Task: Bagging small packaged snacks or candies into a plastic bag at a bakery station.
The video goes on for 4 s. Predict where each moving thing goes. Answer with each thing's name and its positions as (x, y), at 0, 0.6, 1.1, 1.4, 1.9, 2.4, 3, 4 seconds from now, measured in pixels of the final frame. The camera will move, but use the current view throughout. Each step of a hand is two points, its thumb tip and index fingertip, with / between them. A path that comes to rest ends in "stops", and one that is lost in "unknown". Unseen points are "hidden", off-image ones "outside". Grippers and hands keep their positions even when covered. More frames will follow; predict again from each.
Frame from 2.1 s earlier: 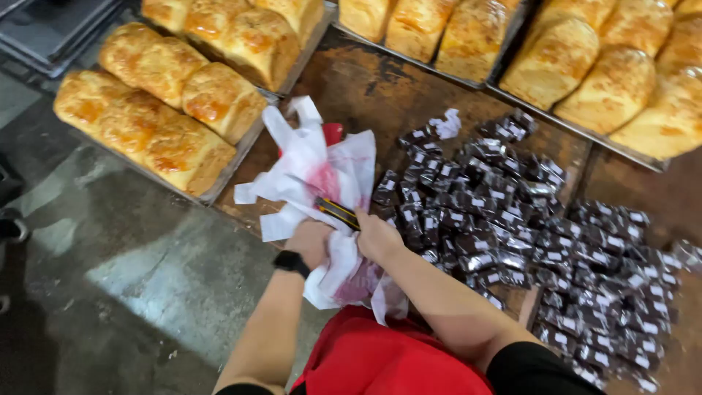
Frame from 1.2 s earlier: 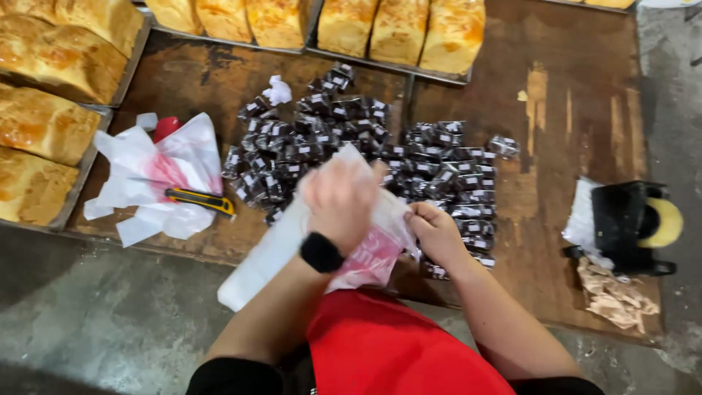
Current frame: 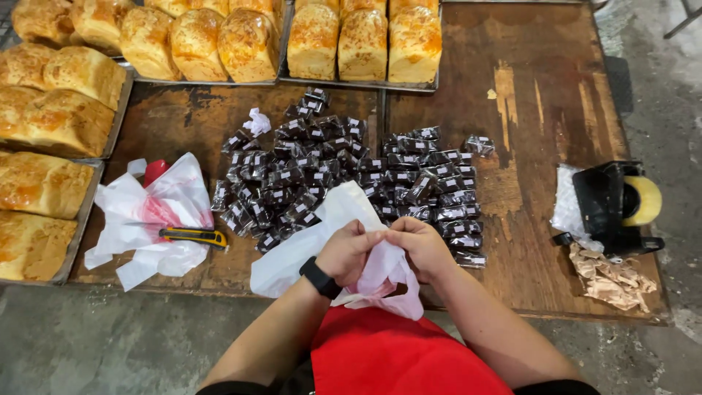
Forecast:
white plastic bag with red print: (346, 250) (348, 224) (354, 240) (406, 255) (425, 298) (425, 263) (434, 263) (437, 267)
left hand: (378, 232)/(371, 233) (292, 186)/(292, 176) (284, 179)/(287, 164) (328, 276)/(354, 248) (411, 298)/(405, 292) (414, 261)/(410, 255) (351, 210)/(355, 207) (396, 252)/(398, 238)
right hand: (389, 234)/(391, 237) (466, 216)/(494, 178) (421, 234)/(419, 203) (484, 231)/(476, 223) (447, 294)/(449, 282) (446, 253)/(446, 248) (510, 254)/(510, 247) (427, 274)/(422, 264)

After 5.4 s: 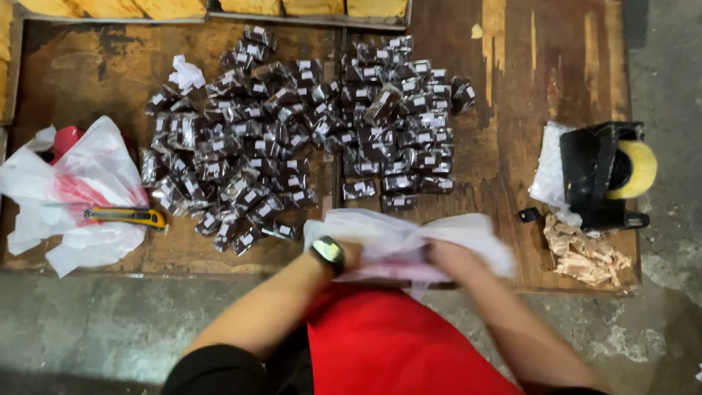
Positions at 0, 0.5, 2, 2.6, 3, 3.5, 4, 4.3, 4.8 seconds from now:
white plastic bag with red print: (406, 247) (419, 244) (417, 257) (416, 263) (422, 261) (420, 246) (425, 251) stops
handful of wrapped dark brown snacks: (435, 170) (435, 170) (435, 170) (432, 178) (436, 165) (448, 222) (447, 246) (445, 250) (443, 261)
left hand: (402, 234)/(424, 211) (385, 265)/(398, 263) (394, 281)/(392, 235) (393, 280)/(391, 237) (405, 271)/(428, 239) (403, 274)/(404, 221) (424, 268)/(431, 226) (428, 270)/(426, 236) (422, 274)/(428, 235)
right hand: (425, 243)/(423, 240) (431, 241)/(438, 241) (422, 179)/(411, 124) (422, 190)/(415, 129) (432, 194)/(430, 153) (431, 238)/(464, 212) (453, 271)/(458, 233) (450, 279)/(450, 248) (455, 277)/(459, 257)

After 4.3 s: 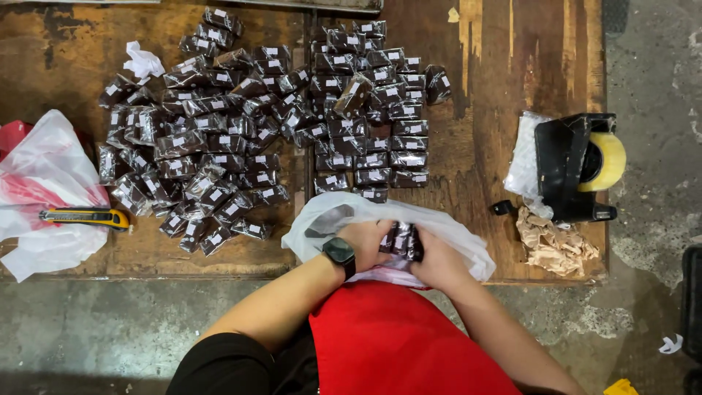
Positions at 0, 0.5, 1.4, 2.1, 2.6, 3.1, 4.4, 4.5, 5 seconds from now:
white plastic bag with red print: (389, 236) (388, 242) (377, 243) (393, 249) (399, 240) (395, 245) (369, 234) stops
handful of wrapped dark brown snacks: (403, 241) (399, 252) (384, 246) (423, 257) (426, 242) (395, 248) (396, 242) stops
wrapped dark brown snack: (353, 94) (353, 94) (353, 94) (353, 94) (353, 94) (353, 94) (353, 94) (353, 94) (334, 93)
left hand: (390, 258)/(389, 223) (384, 262)/(391, 222) (357, 273)/(363, 254) (365, 260)/(376, 228) (364, 245)/(372, 232) (375, 266)/(370, 244) (371, 255)/(376, 227) (364, 250)/(369, 226) (318, 237)/(322, 221)
right hand: (413, 265)/(414, 233) (418, 264)/(422, 243) (386, 266)/(393, 235) (428, 275)/(427, 242) (440, 240)/(441, 238) (387, 254)/(398, 227) (397, 190)/(394, 129) (396, 192)/(390, 129) (354, 141)/(350, 98)

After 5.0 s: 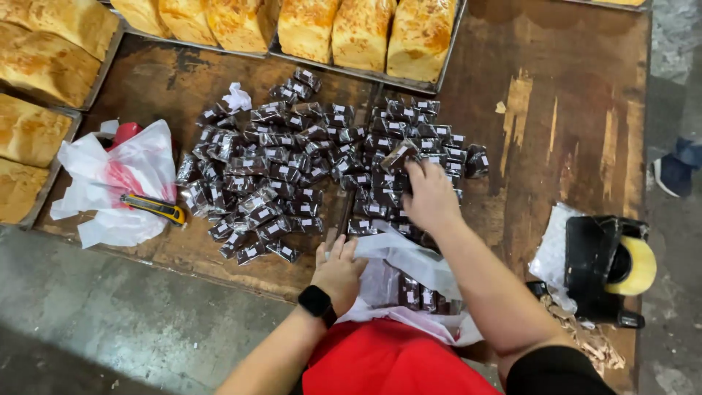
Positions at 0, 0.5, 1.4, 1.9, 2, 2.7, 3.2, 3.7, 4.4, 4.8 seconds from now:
white plastic bag with red print: (404, 285) (400, 286) (396, 296) (400, 292) (414, 298) (408, 312) (424, 301) (429, 307) (422, 309) (417, 298)
handful of wrapped dark brown snacks: (423, 296) (423, 296) hidden hidden hidden (380, 287) (423, 309) (444, 321) (443, 350) (414, 322)
wrapped dark brown snack: (399, 156) (369, 199) hidden hidden hidden hidden hidden hidden hidden hidden
handful of wrapped dark brown snacks: (387, 189) (387, 189) (362, 184) (331, 283) (328, 300) (313, 278) (364, 298) (400, 312) (377, 311) (370, 295)
left hand: (357, 275)/(364, 262) (350, 278)/(359, 259) (347, 282)/(357, 262) (348, 273)/(363, 245) (355, 285)/(368, 249) (340, 274)/(358, 249) (376, 313)/(389, 263) (396, 318)/(408, 265) (368, 285)/(366, 272) (352, 300)/(362, 271)
right hand: (406, 198)/(410, 162) (386, 214)/(395, 195) (378, 220)/(378, 173) (388, 341)/(368, 287) (365, 350)/(360, 308) (400, 280)/(430, 262) (463, 312)/(464, 289) (444, 322)/(461, 276) (397, 315)/(401, 278) (366, 298)/(369, 264)

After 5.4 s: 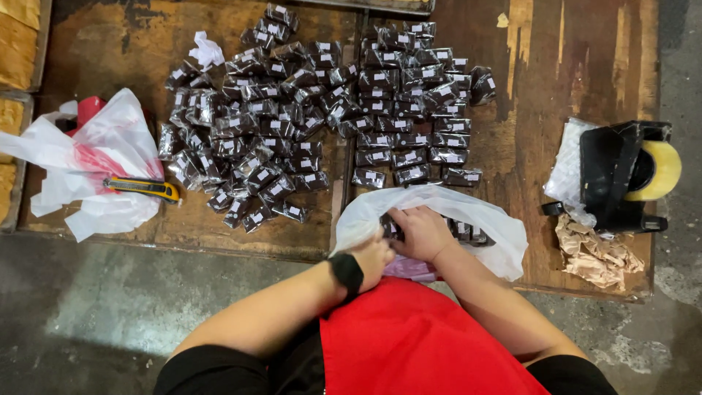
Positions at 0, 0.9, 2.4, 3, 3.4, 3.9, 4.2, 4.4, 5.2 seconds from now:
white plastic bag with red print: (428, 230) (418, 239) (430, 233) (433, 239) (438, 241) (430, 246) (425, 239) (424, 235) (430, 223)
handful of wrapped dark brown snacks: (465, 232) (465, 232) hidden (467, 235) (473, 244) (453, 248) (456, 245) (457, 244) (463, 240)
handful of wrapped dark brown snacks: (393, 227) hidden (410, 217) (416, 224) (422, 241) (409, 246) (397, 242) (395, 239) (414, 236)
left hand: (379, 245)/(391, 216) (380, 256)/(383, 228) (399, 237)/(392, 220) (394, 227)/(414, 202) (418, 261)/(425, 215) (406, 226)/(407, 215) (386, 218)/(395, 205) (384, 215)/(394, 204) (390, 188)/(402, 178)
right hand: (393, 244)/(390, 210) (442, 289)/(441, 287) (461, 200)/(461, 182) (490, 245)/(479, 226) (494, 244)/(484, 228) (468, 263)/(464, 239) (400, 264)/(399, 220) (403, 266)/(394, 229) (478, 222)/(480, 201)

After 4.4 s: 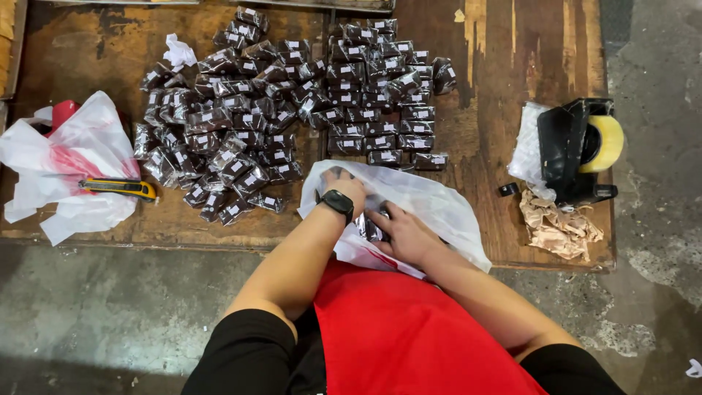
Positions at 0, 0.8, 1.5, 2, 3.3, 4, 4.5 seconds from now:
handful of wrapped dark brown snacks: (428, 221) (435, 220) (420, 225) (428, 222) (428, 222) (442, 225) (419, 212)
handful of wrapped dark brown snacks: (371, 225) (389, 222) (380, 234) (383, 222) (383, 222) (379, 209) (375, 200)
left hand: (359, 202)/(368, 192) (364, 176)/(375, 166) (377, 250)/(380, 218) (379, 236)/(381, 176) (367, 250)/(367, 246) (370, 237)/(360, 238) (363, 190)/(373, 176)
right hand: (378, 246)/(367, 212) (446, 201)/(448, 182) (422, 248)/(442, 207) (435, 213)/(459, 157) (432, 251)/(422, 226) (463, 248)/(466, 245) (416, 228)/(423, 196)

